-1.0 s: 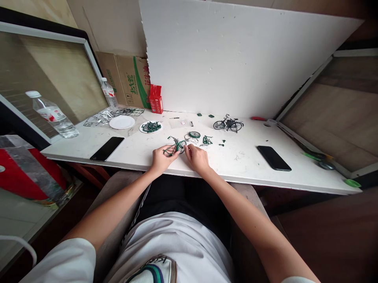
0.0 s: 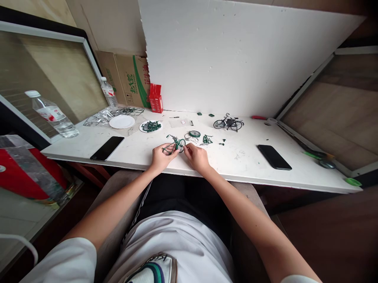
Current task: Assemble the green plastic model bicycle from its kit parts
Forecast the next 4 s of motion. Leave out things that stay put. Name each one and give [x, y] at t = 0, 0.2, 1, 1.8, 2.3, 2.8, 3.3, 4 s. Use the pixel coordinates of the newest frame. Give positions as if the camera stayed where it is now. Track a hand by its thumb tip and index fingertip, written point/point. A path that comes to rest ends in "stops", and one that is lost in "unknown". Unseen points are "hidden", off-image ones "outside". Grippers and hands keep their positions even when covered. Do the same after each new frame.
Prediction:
right hand: [184, 147]/[186, 152] [185, 146]/[187, 155] [188, 142]/[187, 144] [190, 141]/[189, 144] [184, 147]/[184, 148] [183, 148]/[184, 148] [183, 148]/[185, 149] [184, 147]/[186, 152]

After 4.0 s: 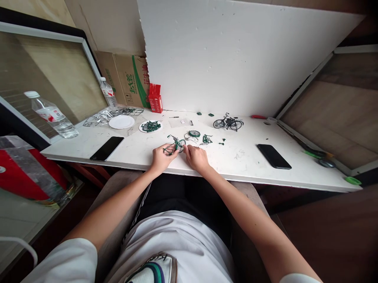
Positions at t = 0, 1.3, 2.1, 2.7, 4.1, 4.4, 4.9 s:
left hand: [179, 151]/[176, 146] [180, 151]/[177, 147] [177, 150]/[174, 145] [177, 151]/[176, 147] [180, 155]/[181, 145] [176, 153]/[184, 146] [186, 153]/[185, 143]
right hand: [184, 147]/[186, 152] [185, 147]/[187, 152] [183, 147]/[184, 147] [182, 147]/[185, 148] [183, 148]/[185, 143] stops

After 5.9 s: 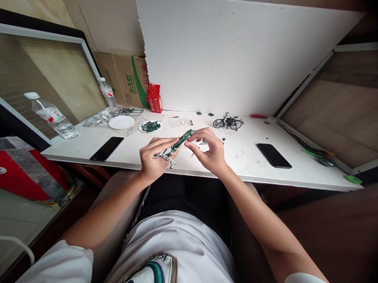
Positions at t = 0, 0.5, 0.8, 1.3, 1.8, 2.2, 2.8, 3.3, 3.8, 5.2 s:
right hand: [187, 144]/[189, 143] [189, 141]/[185, 150] [187, 143]/[188, 142] [190, 138]/[188, 149] [187, 142]/[187, 146] [186, 142]/[188, 141] [190, 141]/[191, 150] [191, 143]/[190, 149] [192, 146]/[192, 151] [191, 146]/[190, 147]

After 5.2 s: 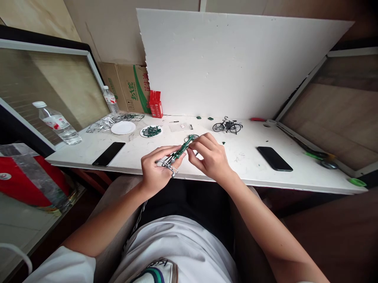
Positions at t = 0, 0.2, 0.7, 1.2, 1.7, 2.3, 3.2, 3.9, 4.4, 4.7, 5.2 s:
right hand: [190, 150]/[189, 152] [190, 150]/[192, 157] [190, 150]/[189, 148] [192, 149]/[187, 147] [192, 145]/[190, 143] [193, 146]/[190, 145] [191, 145]/[189, 144] [191, 146]/[191, 146] [194, 143]/[194, 152] [192, 144]/[194, 130] [193, 143]/[194, 138]

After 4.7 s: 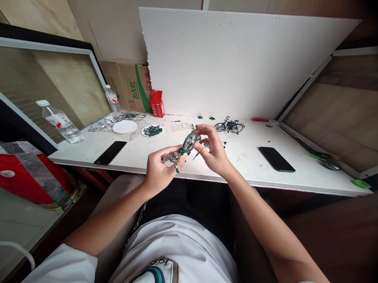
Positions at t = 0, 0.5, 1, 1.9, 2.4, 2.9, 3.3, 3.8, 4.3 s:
green model bicycle frame with front wheel: [182, 150] [185, 146] [191, 140] [170, 150] stops
left hand: [187, 155]/[185, 147] [187, 155]/[184, 145] [180, 146]/[187, 153] [175, 149]/[174, 153] [173, 149]/[174, 147] stops
right hand: [193, 143]/[196, 129] [194, 142]/[195, 137] [196, 141]/[196, 138] [182, 156]/[182, 154] [198, 148]/[195, 140] [201, 148]/[200, 141] [207, 147]/[204, 139] [204, 147]/[203, 150] [207, 146]/[205, 148]

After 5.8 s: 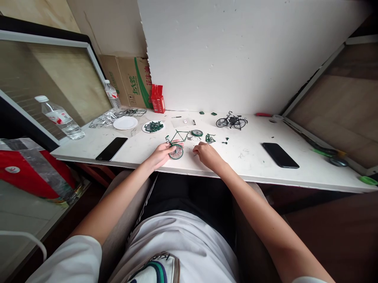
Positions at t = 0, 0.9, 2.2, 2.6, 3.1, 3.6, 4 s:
green model bicycle frame with front wheel: [176, 144] [177, 144] [179, 150] stops
small black screwdriver: hidden [189, 148] [191, 149] [195, 150] [196, 150] [197, 149] [199, 152]
right hand: [198, 151]/[194, 154] [189, 148]/[195, 146] [181, 152]/[182, 147] [184, 154]/[181, 151] [190, 157]/[184, 154] [188, 156]/[183, 154] [197, 142]/[195, 140]

